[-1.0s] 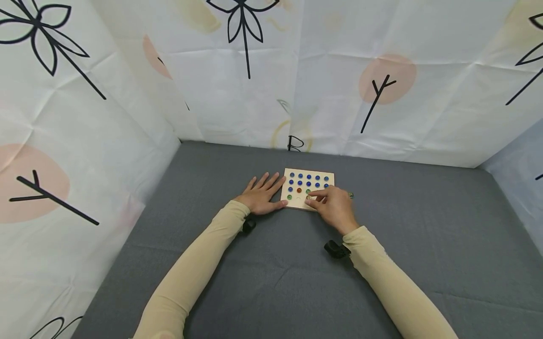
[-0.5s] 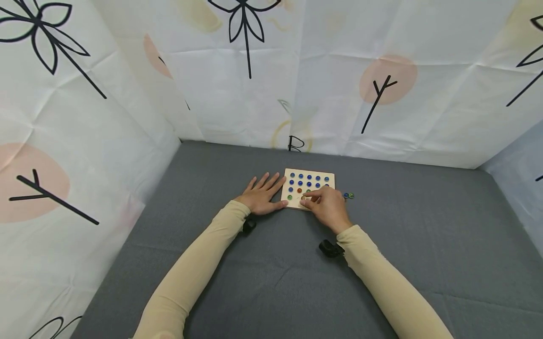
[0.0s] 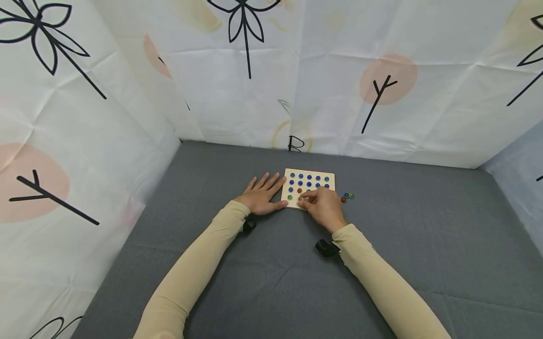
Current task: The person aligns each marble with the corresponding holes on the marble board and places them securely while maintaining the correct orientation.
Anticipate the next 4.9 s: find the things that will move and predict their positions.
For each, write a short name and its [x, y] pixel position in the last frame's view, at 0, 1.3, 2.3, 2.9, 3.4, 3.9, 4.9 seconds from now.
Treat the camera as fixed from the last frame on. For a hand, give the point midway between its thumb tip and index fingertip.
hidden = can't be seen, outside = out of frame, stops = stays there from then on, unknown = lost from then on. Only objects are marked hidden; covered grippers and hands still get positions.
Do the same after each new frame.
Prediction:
right hand: [298, 200] [301, 199] [335, 198] [352, 196] stops

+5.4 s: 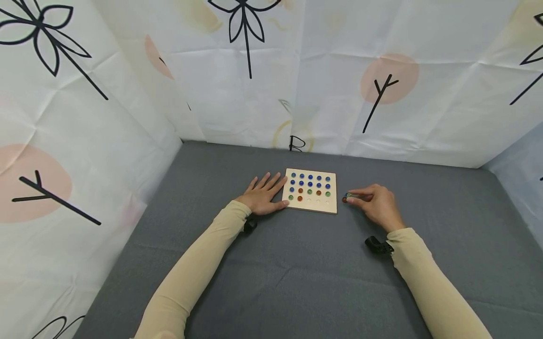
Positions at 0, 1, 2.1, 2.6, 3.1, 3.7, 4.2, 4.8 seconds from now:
green glass marble: [350, 195] [330, 198] [311, 200] stops
right hand: [349, 197] [330, 200] [310, 202] [309, 201] [309, 201] [310, 201] [317, 200] [330, 200]

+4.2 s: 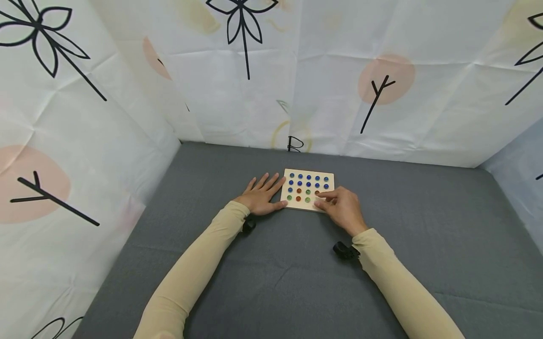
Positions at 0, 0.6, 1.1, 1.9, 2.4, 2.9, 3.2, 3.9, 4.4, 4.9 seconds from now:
red glass marble: hidden hidden hidden [342, 200] [343, 201] [338, 200] [329, 200] [319, 201] stops
right hand: [316, 200] [328, 200] [338, 201] [342, 203] [343, 204] [338, 203] [329, 203] [317, 204] stops

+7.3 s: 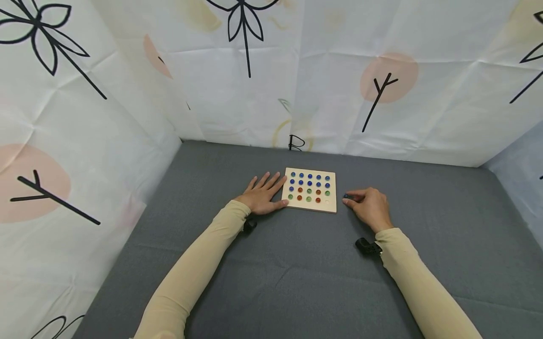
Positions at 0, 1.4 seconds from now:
blue glass marble: [346, 196] [332, 200]
right hand: [346, 197] [332, 203]

